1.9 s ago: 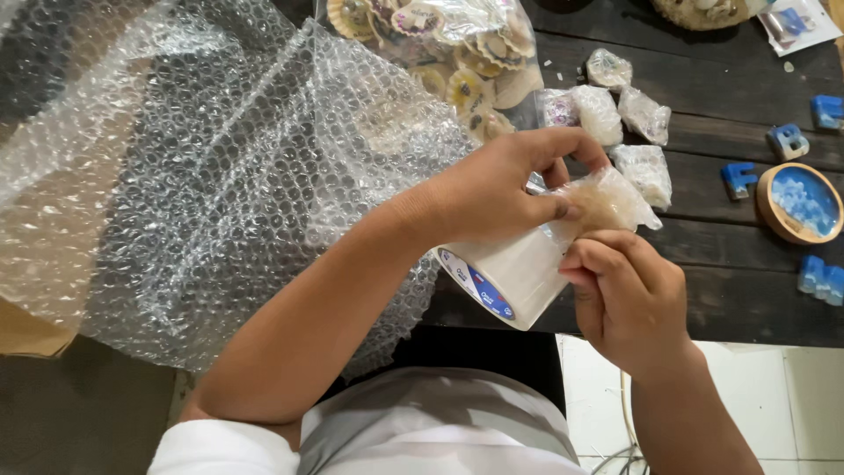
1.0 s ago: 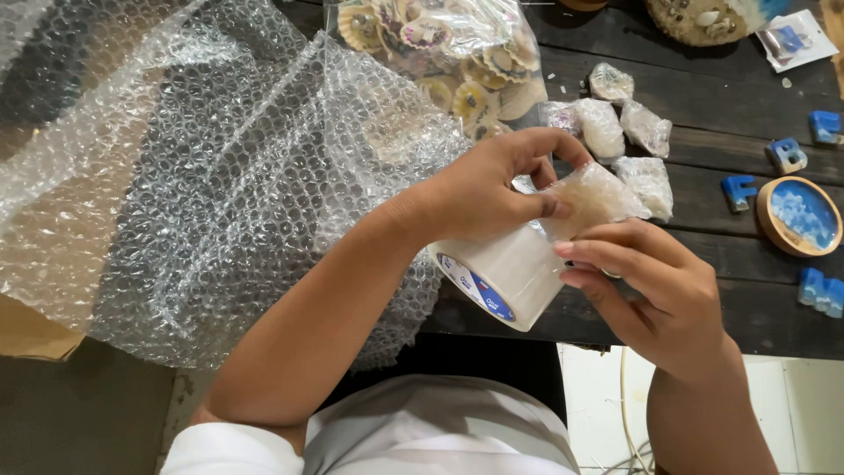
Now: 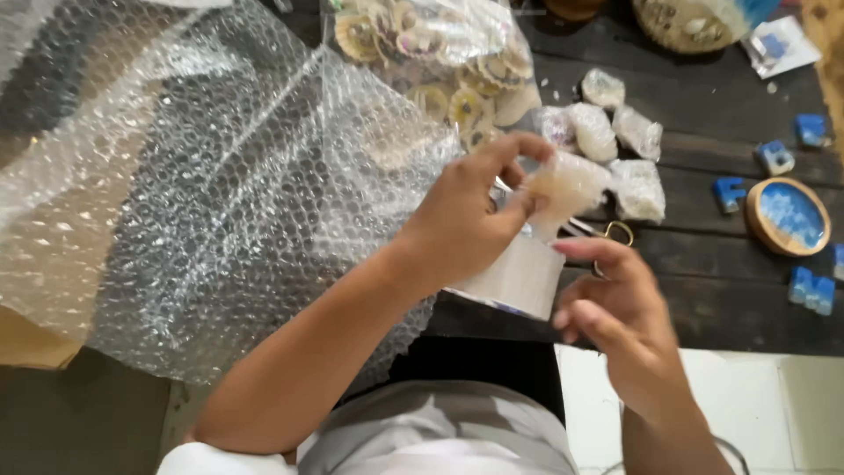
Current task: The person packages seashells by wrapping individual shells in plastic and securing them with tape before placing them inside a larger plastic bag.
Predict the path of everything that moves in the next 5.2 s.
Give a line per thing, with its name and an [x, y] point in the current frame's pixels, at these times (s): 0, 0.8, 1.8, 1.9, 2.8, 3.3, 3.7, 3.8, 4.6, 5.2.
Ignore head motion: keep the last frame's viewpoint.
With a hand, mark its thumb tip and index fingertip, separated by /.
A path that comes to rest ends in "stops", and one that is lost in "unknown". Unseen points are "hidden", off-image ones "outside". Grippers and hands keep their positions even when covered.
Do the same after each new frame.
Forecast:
bubble-wrapped orange seashell: [567, 187] [561, 184] [556, 194] [560, 198] [573, 210] [551, 189] [557, 193] [553, 192] [552, 198] [540, 194]
roll of clear packing tape: [512, 277] [531, 287] [540, 286] [540, 287] [544, 283] [536, 272] [534, 274] [533, 275] [527, 277] [523, 274]
left hand: [543, 197]/[551, 167] [537, 200]/[541, 164] [522, 224]/[529, 182] [527, 229]/[535, 188] [535, 242]/[551, 201] [513, 224]/[523, 183] [519, 226]/[532, 181] [515, 226]/[527, 183] [511, 227]/[530, 190] [509, 225]/[515, 190]
right hand: [580, 304]/[574, 252] [546, 314]/[541, 252] [578, 326]/[583, 321] [579, 322]/[580, 323] [568, 320]/[564, 317] [576, 291]/[572, 280] [567, 293]/[567, 299] [567, 295]/[563, 298] [581, 272]/[572, 275] [546, 267]/[559, 246]

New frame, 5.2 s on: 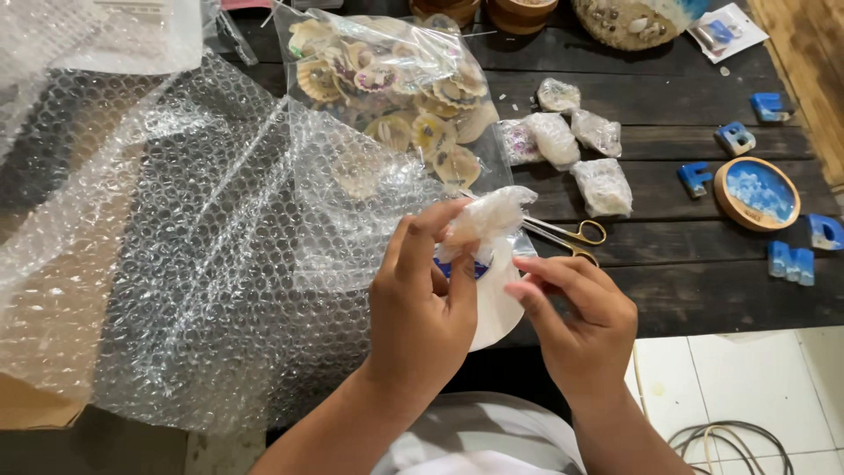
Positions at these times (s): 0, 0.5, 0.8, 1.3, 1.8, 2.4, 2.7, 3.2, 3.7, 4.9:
bubble-wrapped orange seashell: [488, 216] [486, 215] [488, 216] [461, 214] [422, 209] [418, 172] [445, 161] [450, 144] [521, 153] [537, 34]
roll of clear packing tape: [485, 293] [487, 291] [482, 290] [450, 292] [423, 288] [450, 286] [469, 310] [471, 297] [465, 297] [451, 289]
crumpled strip of clear tape: hidden hidden hidden [517, 270] [538, 279] [488, 259] [462, 232] [452, 220] hidden hidden
left hand: [465, 249]/[463, 216] [463, 249]/[463, 212] [464, 243]/[463, 209] [444, 236]/[434, 195] [406, 225]/[400, 182] [406, 208]/[377, 168] [436, 197]/[405, 160] [440, 163]/[419, 132] [507, 174]/[502, 116] [493, 51]/[519, 5]
right hand: [510, 283]/[520, 262] [509, 285]/[518, 270] [524, 268]/[520, 271] [543, 251]/[533, 251] [576, 259]/[566, 262] [515, 225]/[510, 229] [480, 230]/[490, 235] [463, 253]/[467, 234] [582, 277]/[581, 245] [452, 346]/[465, 272]

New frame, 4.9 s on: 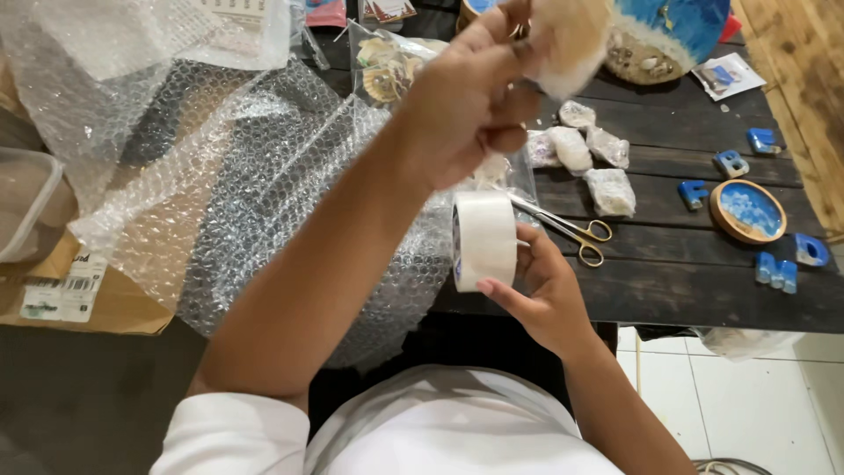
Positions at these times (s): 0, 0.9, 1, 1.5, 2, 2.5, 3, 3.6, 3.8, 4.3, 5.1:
bubble-wrapped orange seashell: [567, 37] [478, 188] [488, 186] [506, 168] [524, 161] [473, 143] [448, 162] [434, 159] [434, 160] [432, 171] [459, 164]
roll of clear packing tape: [484, 241] [510, 244] [512, 241] [518, 234] [525, 227] [485, 211] [483, 224] [476, 218] [477, 219] [476, 223] [483, 227]
crumpled strip of clear tape: hidden [638, 160] [637, 164] [649, 163] [673, 171] [684, 181] [669, 208] [657, 260] [659, 281] hidden hidden
left hand: [539, 42]/[555, 21] [471, 210]/[440, 179] [478, 207]/[453, 176] [485, 189]/[480, 152] [502, 179]/[504, 142] [455, 158]/[446, 130] [441, 181]/[417, 156] [429, 180]/[404, 159] [429, 180]/[402, 159] [428, 190]/[399, 166] [448, 187]/[426, 158]
right hand: [483, 285]/[496, 230] [577, 179]/[544, 204] [575, 178]/[535, 204] [595, 177]/[555, 205] [627, 180]/[587, 211] [816, 127]/[799, 125] [699, 225]/[694, 197] [669, 283]/[663, 264] [650, 297]/[657, 295] [682, 407]/[686, 416] [494, 216]/[492, 213]

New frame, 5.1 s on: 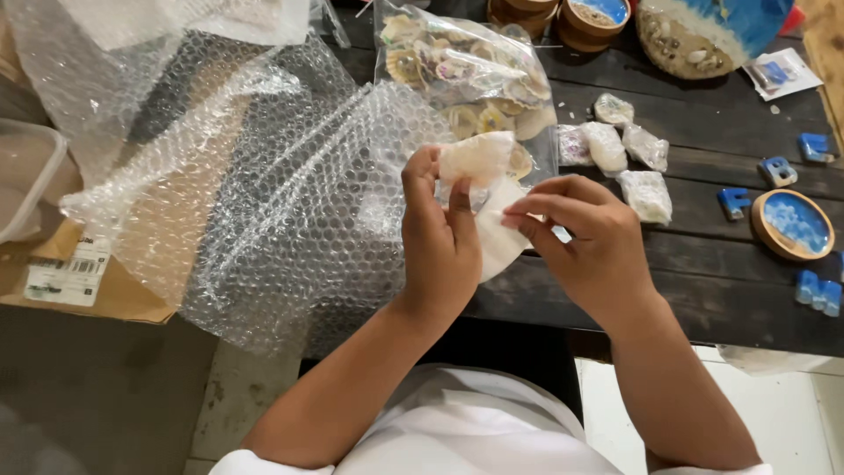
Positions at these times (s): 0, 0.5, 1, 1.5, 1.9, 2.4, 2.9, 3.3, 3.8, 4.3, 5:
bubble-wrapped orange seashell: [476, 158] [519, 146] [494, 140] [493, 145] [514, 138] [492, 149] [529, 239] [532, 228] [530, 202] [552, 161] [547, 168]
roll of clear packing tape: [498, 230] [517, 221] [511, 216] [518, 215] [522, 214] [513, 234] [514, 243] [514, 249] [531, 242] [522, 214] [530, 215]
gold-handled scissors: [584, 227] [584, 227] [584, 227] [584, 227] [584, 227] [584, 227] [584, 227] [584, 227] [613, 262] [627, 295] [643, 212]
left hand: [461, 183]/[440, 149] [496, 172]/[488, 137] [478, 158]/[461, 132] [477, 168]/[460, 141] [484, 161]/[480, 118] [465, 145]/[490, 135] [522, 225]/[546, 211] [525, 209]/[550, 200] [520, 184]/[541, 171] [532, 156]/[538, 146] [538, 161]/[543, 147]
right hand: [511, 218]/[510, 215] [548, 218]/[546, 232] [535, 202]/[525, 186] [536, 198]/[543, 202] [536, 208]/[543, 204] [553, 192]/[558, 180] [547, 193]/[558, 173] [628, 204]/[621, 190] [657, 307]/[666, 302] [676, 352]/[687, 334] [674, 272]/[697, 236]

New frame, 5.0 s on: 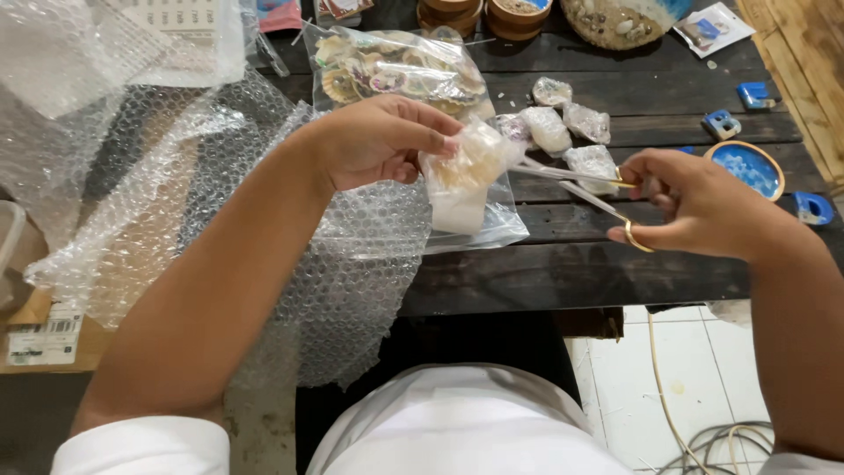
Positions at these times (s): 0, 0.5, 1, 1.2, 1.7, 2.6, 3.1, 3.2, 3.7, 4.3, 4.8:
bubble-wrapped orange seashell: [468, 160] [474, 157] [487, 127] [486, 129] [467, 145] [499, 203] [484, 154] [482, 146] [478, 147] [503, 155] [493, 142]
gold-handled scissors: [578, 185] [552, 165] [557, 169] [564, 175] [548, 209] [511, 215] stops
short piece of clear tape: hidden hidden hidden hidden hidden [505, 141] [562, 108] [589, 73] [568, 71] [590, 23] [584, 67]
left hand: [454, 154]/[464, 140] [462, 149]/[472, 135] [466, 134]/[478, 110] [462, 134]/[472, 113] [441, 149]/[452, 124] [483, 205]/[492, 169] [461, 174]/[461, 153] [460, 166]/[452, 146] [472, 170]/[453, 156] [501, 211]/[476, 154] [490, 170]/[466, 151]
right hand: [618, 237]/[634, 199] [599, 196]/[602, 173] [599, 199]/[609, 196] [582, 223]/[602, 190] [582, 258]/[599, 242] [509, 152]/[520, 133] [577, 116]/[588, 90] [568, 146]/[626, 63] [499, 190]/[609, 87] [503, 162]/[630, 38] [614, 102]/[620, 81]

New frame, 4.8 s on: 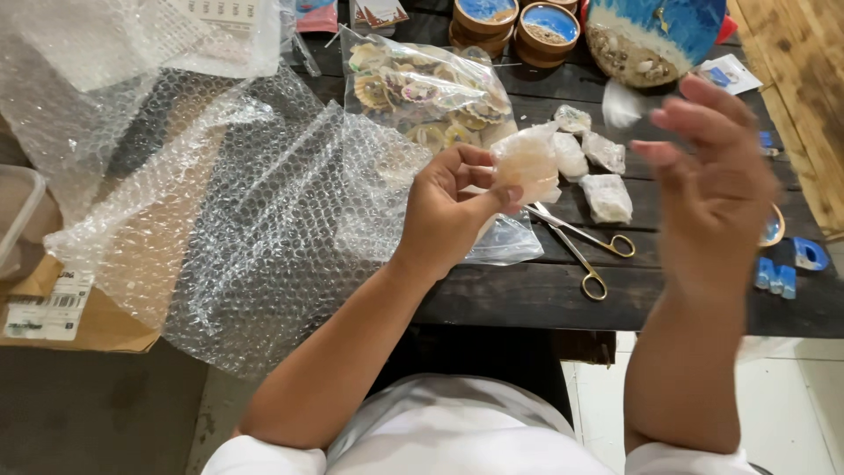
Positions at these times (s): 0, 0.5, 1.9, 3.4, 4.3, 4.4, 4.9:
bubble-wrapped orange seashell: [526, 164] [528, 158] [514, 153] [517, 152] [542, 170] [573, 156] [602, 182]
roll of clear packing tape: [480, 222] [480, 222] [480, 222] [480, 222] [480, 222] [480, 222] [445, 173]
short piece of clear tape: [625, 104] [538, 196] [516, 169] hidden hidden hidden hidden
left hand: [520, 191]/[498, 170] [516, 184]/[496, 171] [514, 192]/[494, 163] [511, 181]/[497, 161] [534, 200]/[515, 161] [530, 201]/[506, 136] [450, 186]/[436, 144]
right hand: [650, 140]/[659, 121] [542, 200]/[562, 190] [522, 172]/[543, 162] [521, 173]/[547, 150] [563, 165]/[553, 171] [597, 152]/[588, 156] [599, 206]/[594, 171]

